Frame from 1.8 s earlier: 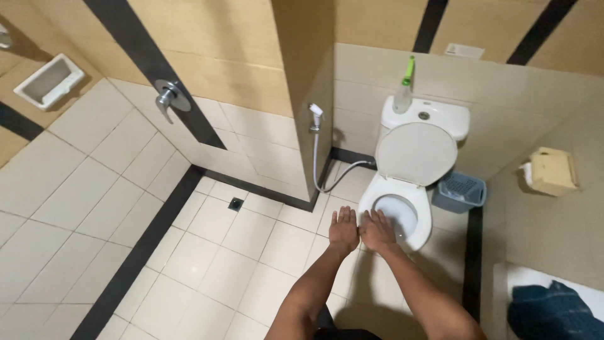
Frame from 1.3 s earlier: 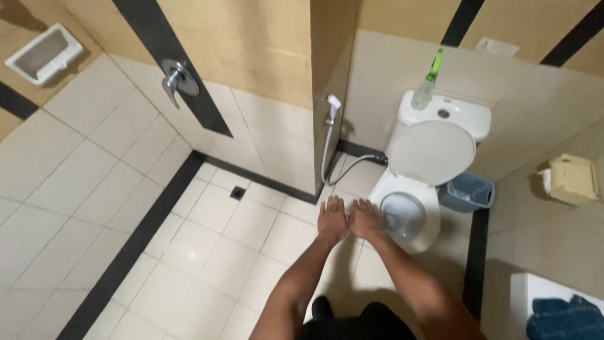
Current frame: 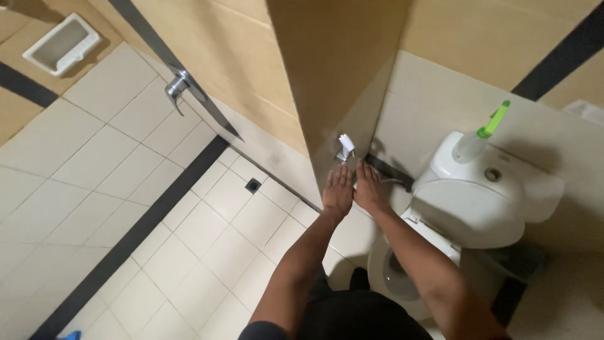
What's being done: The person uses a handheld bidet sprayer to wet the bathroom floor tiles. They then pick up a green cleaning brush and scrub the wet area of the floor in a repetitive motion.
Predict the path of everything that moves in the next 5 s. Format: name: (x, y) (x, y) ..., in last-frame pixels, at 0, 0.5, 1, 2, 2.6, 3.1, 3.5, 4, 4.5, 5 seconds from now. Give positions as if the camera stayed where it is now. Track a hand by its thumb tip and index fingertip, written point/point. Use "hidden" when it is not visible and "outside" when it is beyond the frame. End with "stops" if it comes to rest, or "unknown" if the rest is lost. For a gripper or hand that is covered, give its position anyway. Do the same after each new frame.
white handheld bidet sprayer with hose: (346, 144) (346, 144) (345, 160) (340, 208) (326, 230) (365, 240) (396, 263) (407, 301) outside outside
left hand: (351, 188)/(348, 167) (350, 187)/(352, 165) (349, 188)/(349, 166) (344, 208)/(345, 188) (327, 228)/(329, 210) (362, 234)/(378, 217) (400, 262)/(412, 245) (406, 293)/(420, 273) outside outside
right hand: (354, 185)/(361, 159) (357, 173)/(359, 156) (354, 170)/(355, 152) (347, 205)/(353, 188) (335, 226)/(335, 212) (371, 237)/(382, 225) (400, 256)/(414, 251) (410, 291)/(410, 297) outside outside

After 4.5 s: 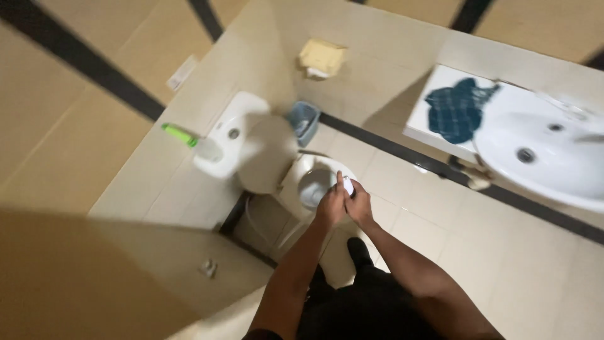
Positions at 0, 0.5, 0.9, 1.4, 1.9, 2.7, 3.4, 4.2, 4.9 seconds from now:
white handheld bidet sprayer with hose: (348, 186) (442, 255) (442, 255) (440, 252) (436, 247) (435, 243) (426, 246) (418, 253) (409, 275)
left hand: (345, 197)/(336, 171) (429, 267)/(447, 238) (422, 264)/(429, 255) (418, 259)/(426, 249) (412, 257)/(423, 244) (408, 252)/(418, 240) (398, 256)/(409, 243) (391, 257)/(403, 247) (383, 275)/(396, 267)
right hand: (344, 189)/(350, 179) (437, 256)/(444, 257) (439, 252)/(443, 259) (437, 250)/(440, 256) (433, 244)/(437, 251) (430, 241)/(432, 249) (421, 244)/(422, 252) (414, 249)/(417, 257) (407, 270)/(410, 277)

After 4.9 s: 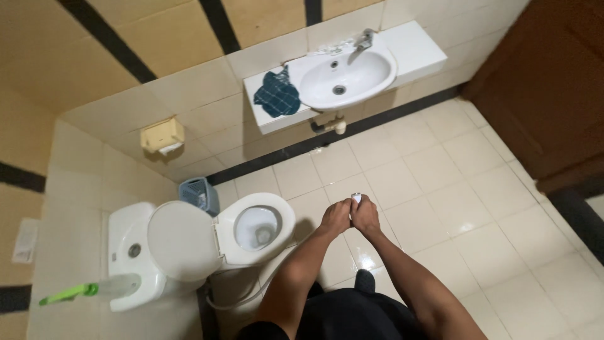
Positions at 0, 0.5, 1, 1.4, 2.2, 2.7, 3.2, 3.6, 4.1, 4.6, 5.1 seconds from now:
white handheld bidet sprayer with hose: (357, 198) (377, 228) (343, 222) (281, 206) (171, 220) outside outside outside outside outside outside
left hand: (355, 220)/(349, 207) (372, 249)/(368, 235) (344, 245)/(337, 228) (290, 225)/(280, 211) (181, 221)/(161, 216) outside outside outside outside outside outside
right hand: (353, 198)/(358, 198) (374, 228)/(378, 227) (340, 223)/(346, 219) (277, 208)/(283, 204) (174, 224)/(170, 215) outside outside outside outside outside outside

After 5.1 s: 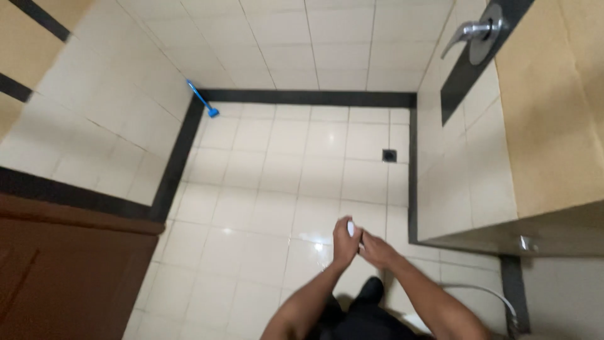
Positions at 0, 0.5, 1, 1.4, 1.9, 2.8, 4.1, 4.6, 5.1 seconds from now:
white handheld bidet sprayer with hose: (351, 229) (334, 247) (328, 261) (316, 252) (317, 238) (317, 234) (330, 237) stops
left hand: (357, 227)/(350, 216) (338, 243)/(331, 236) (331, 258)/(319, 247) (317, 247)/(304, 240) (312, 231)/(303, 226) (305, 223)/(297, 219) (316, 217)/(307, 211) (318, 216)/(303, 215) (328, 219)/(317, 225)
right hand: (356, 247)/(355, 227) (341, 264)/(339, 245) (338, 280)/(332, 260) (326, 269)/(318, 248) (326, 253)/(319, 237) (321, 246)/(314, 232) (329, 247)/(328, 233) (329, 247)/(327, 233) (336, 247)/(332, 230)

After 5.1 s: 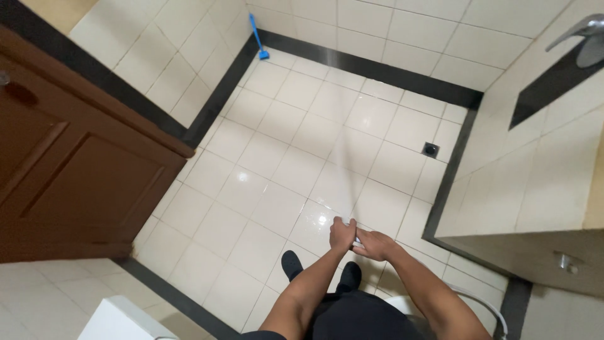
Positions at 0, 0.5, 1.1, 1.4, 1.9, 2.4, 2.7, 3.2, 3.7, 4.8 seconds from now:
white handheld bidet sprayer with hose: (354, 237) (345, 240) (355, 238) (364, 231) (371, 229) (366, 228) (359, 228) (354, 243) (375, 245) (358, 251)
left hand: (354, 220)/(341, 220) (342, 227)/(338, 236) (356, 224)/(347, 231) (367, 217)/(357, 222) (374, 219)/(361, 223) (368, 215)/(356, 220) (359, 218)/(349, 225) (350, 229)/(344, 237) (377, 230)/(365, 236) (360, 236)/(350, 240)
right hand: (353, 250)/(355, 232) (343, 253)/(345, 239) (354, 252)/(355, 234) (360, 244)/(366, 226) (363, 241)/(373, 232) (360, 238)/(370, 228) (355, 243)/(363, 232) (352, 255)/(357, 241) (369, 253)/(377, 246) (352, 258)/(360, 249)

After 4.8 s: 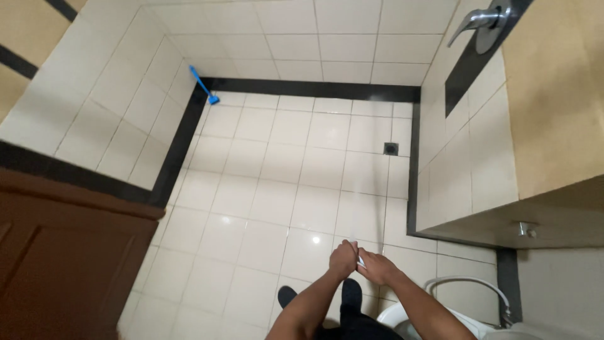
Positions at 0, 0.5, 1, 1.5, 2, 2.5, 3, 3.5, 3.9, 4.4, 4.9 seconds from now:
white handheld bidet sprayer with hose: (359, 257) (341, 263) (333, 272) (333, 281) (333, 283) (340, 278) (351, 274) (361, 275) (355, 278) (348, 278) (345, 281)
left hand: (356, 242)/(348, 249) (334, 249)/(329, 257) (324, 260)/(322, 268) (322, 269)/(319, 278) (322, 272)/(320, 281) (332, 265)/(329, 275) (345, 259)/(340, 269) (355, 258)/(349, 267) (349, 262)/(343, 272) (338, 265)/(336, 275) (334, 269)/(330, 278)
right hand: (355, 265)/(360, 255) (341, 272)/(342, 259) (335, 283)/(331, 267) (335, 293)/(332, 278) (336, 295)/(330, 280) (341, 289)/(341, 275) (354, 282)/(353, 273) (357, 281)/(360, 271) (354, 285)/(355, 275) (347, 286)/(348, 274) (345, 292)/(340, 276)

